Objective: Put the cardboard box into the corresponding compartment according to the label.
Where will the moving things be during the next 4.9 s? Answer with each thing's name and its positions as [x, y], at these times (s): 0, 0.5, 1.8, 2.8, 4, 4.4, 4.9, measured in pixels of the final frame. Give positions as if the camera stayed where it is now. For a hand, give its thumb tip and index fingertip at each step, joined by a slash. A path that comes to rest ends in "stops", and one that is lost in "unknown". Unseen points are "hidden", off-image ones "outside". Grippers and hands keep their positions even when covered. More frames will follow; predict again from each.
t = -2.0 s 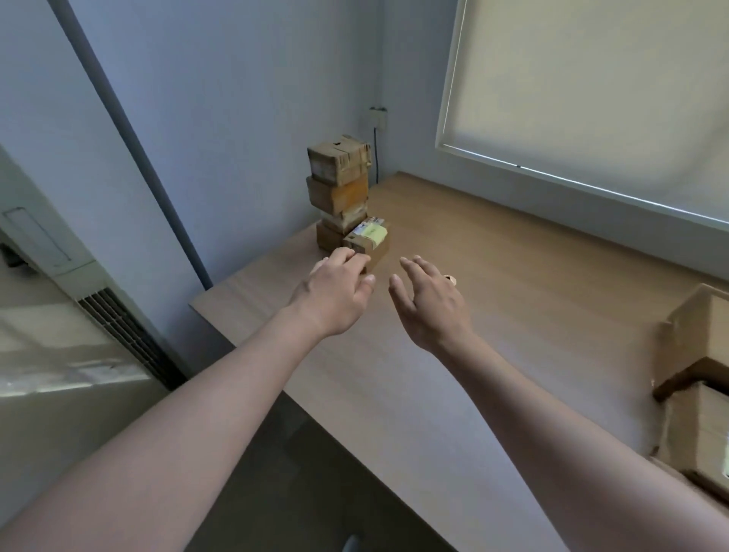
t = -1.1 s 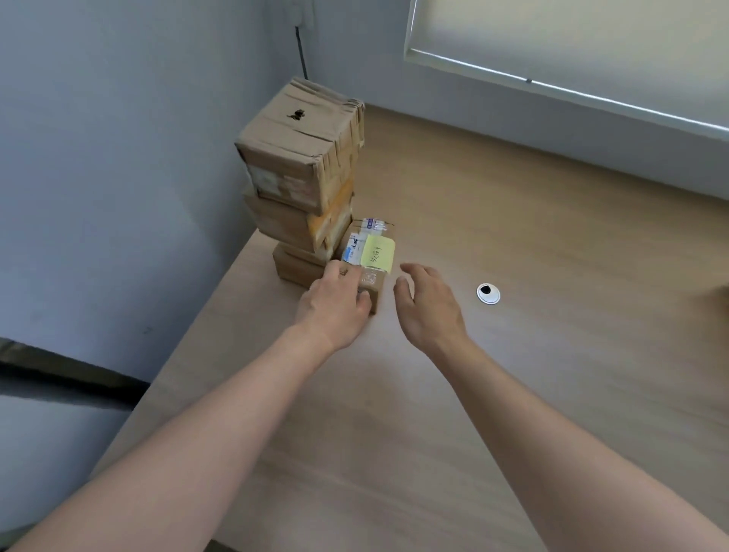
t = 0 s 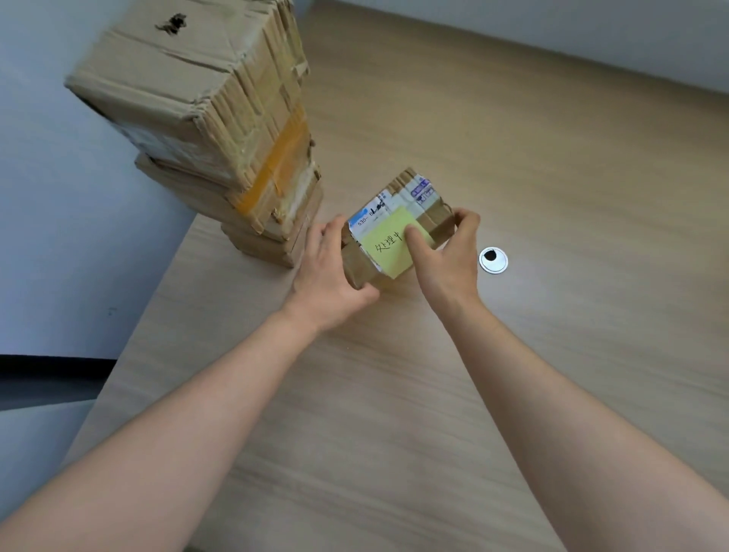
small flat cardboard box with green note: [398, 228] [469, 261] hidden hidden outside outside outside
left hand: [373, 287]/[343, 219] [466, 293]/[399, 224] unknown
right hand: [411, 228]/[441, 218] [516, 270]/[543, 281] unknown

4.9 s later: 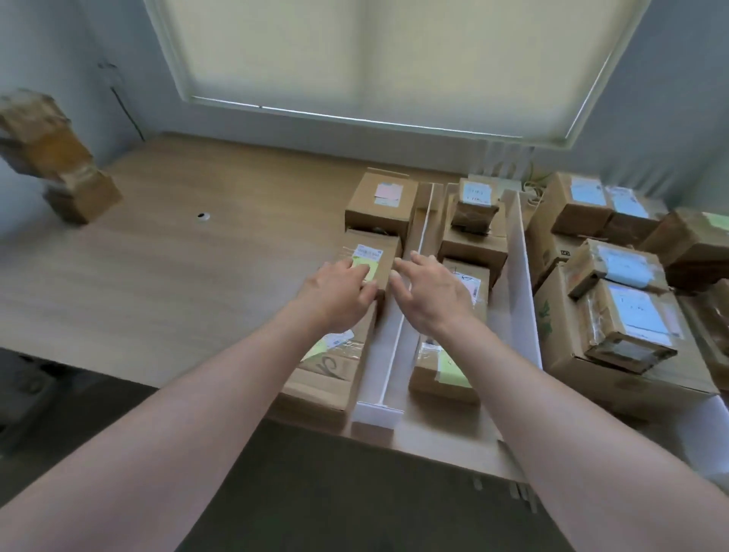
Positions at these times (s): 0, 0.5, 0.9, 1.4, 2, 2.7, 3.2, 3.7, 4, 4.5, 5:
creased cardboard box with black mark: [30, 116] [30, 116] [30, 116] [30, 116] [30, 116] [25, 110] [35, 111] [9, 78] outside outside outside
left hand: [374, 279]/[362, 278] [78, 192]/[91, 170] outside outside outside outside outside outside outside outside outside
right hand: [395, 271]/[397, 265] [102, 184]/[135, 162] outside outside outside outside outside/[4, 95] outside outside outside outside

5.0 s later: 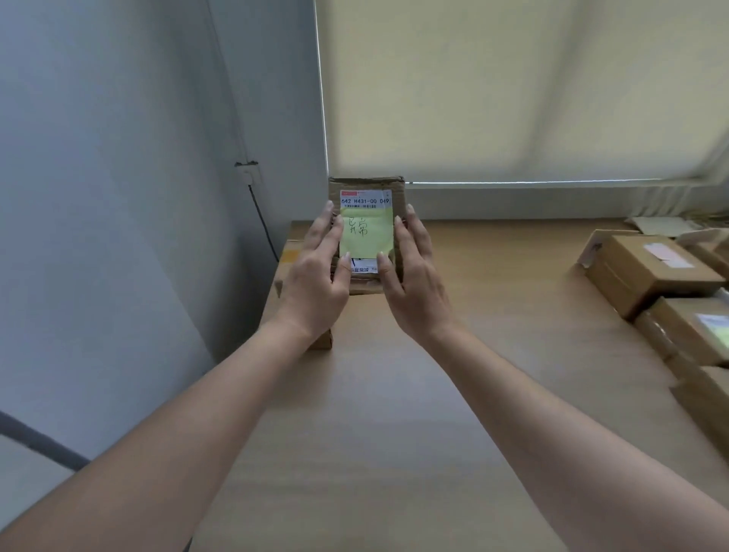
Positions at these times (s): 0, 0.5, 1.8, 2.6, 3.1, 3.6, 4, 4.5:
creased cardboard box with black mark: [367, 234] [582, 331] outside outside outside outside outside outside
left hand: [345, 254]/[336, 216] [553, 363]/[559, 309] outside outside outside outside outside outside
right hand: [384, 253]/[401, 218] [621, 382]/[629, 330] outside outside outside outside outside outside

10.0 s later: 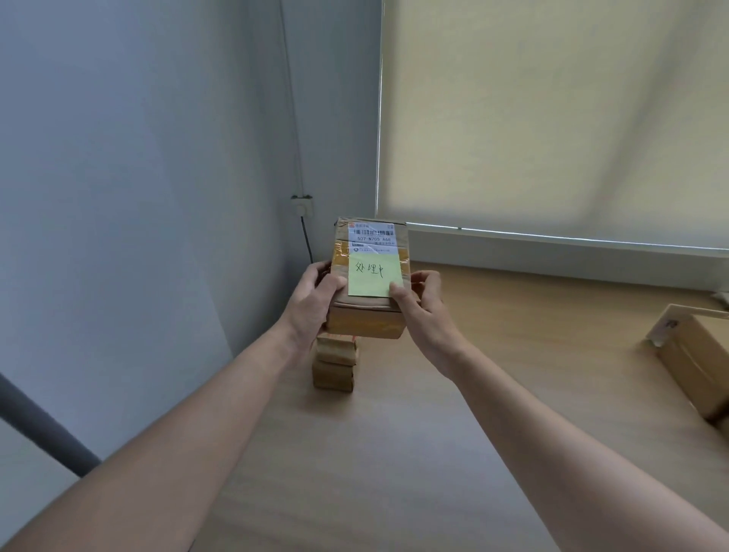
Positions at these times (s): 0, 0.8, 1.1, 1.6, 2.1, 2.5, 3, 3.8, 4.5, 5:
cardboard box with orange tape: [370, 277] [558, 356] outside hidden outside outside outside outside outside outside
left hand: [348, 277]/[345, 267] [517, 380]/[513, 326] outside outside outside outside outside outside outside outside
right hand: [390, 283]/[404, 283] [586, 406]/[636, 355] outside unknown

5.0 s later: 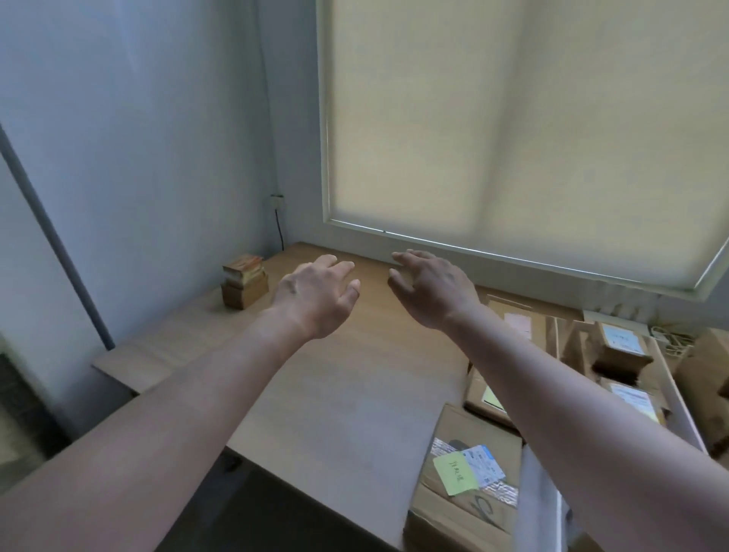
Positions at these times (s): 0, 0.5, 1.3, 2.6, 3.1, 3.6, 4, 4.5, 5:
small cardboard box with red print: [244, 270] [244, 270] [244, 270] [246, 268] [242, 262] [231, 229] [231, 225] [229, 224] [242, 234]
left hand: [357, 278]/[350, 260] [252, 261]/[251, 250] [197, 242]/[203, 240] [227, 261]/[233, 260] [227, 248]/[230, 243] [206, 212]/[212, 223] [207, 213]/[212, 215] [202, 217]/[209, 212] [207, 226]/[216, 209]
right hand: [391, 269]/[395, 251] [282, 253]/[288, 245] [221, 239]/[229, 238] [234, 262]/[242, 261] [235, 253]/[254, 249] [223, 221]/[228, 230] [212, 230]/[223, 229] [219, 218]/[228, 217] [225, 232]/[238, 230]

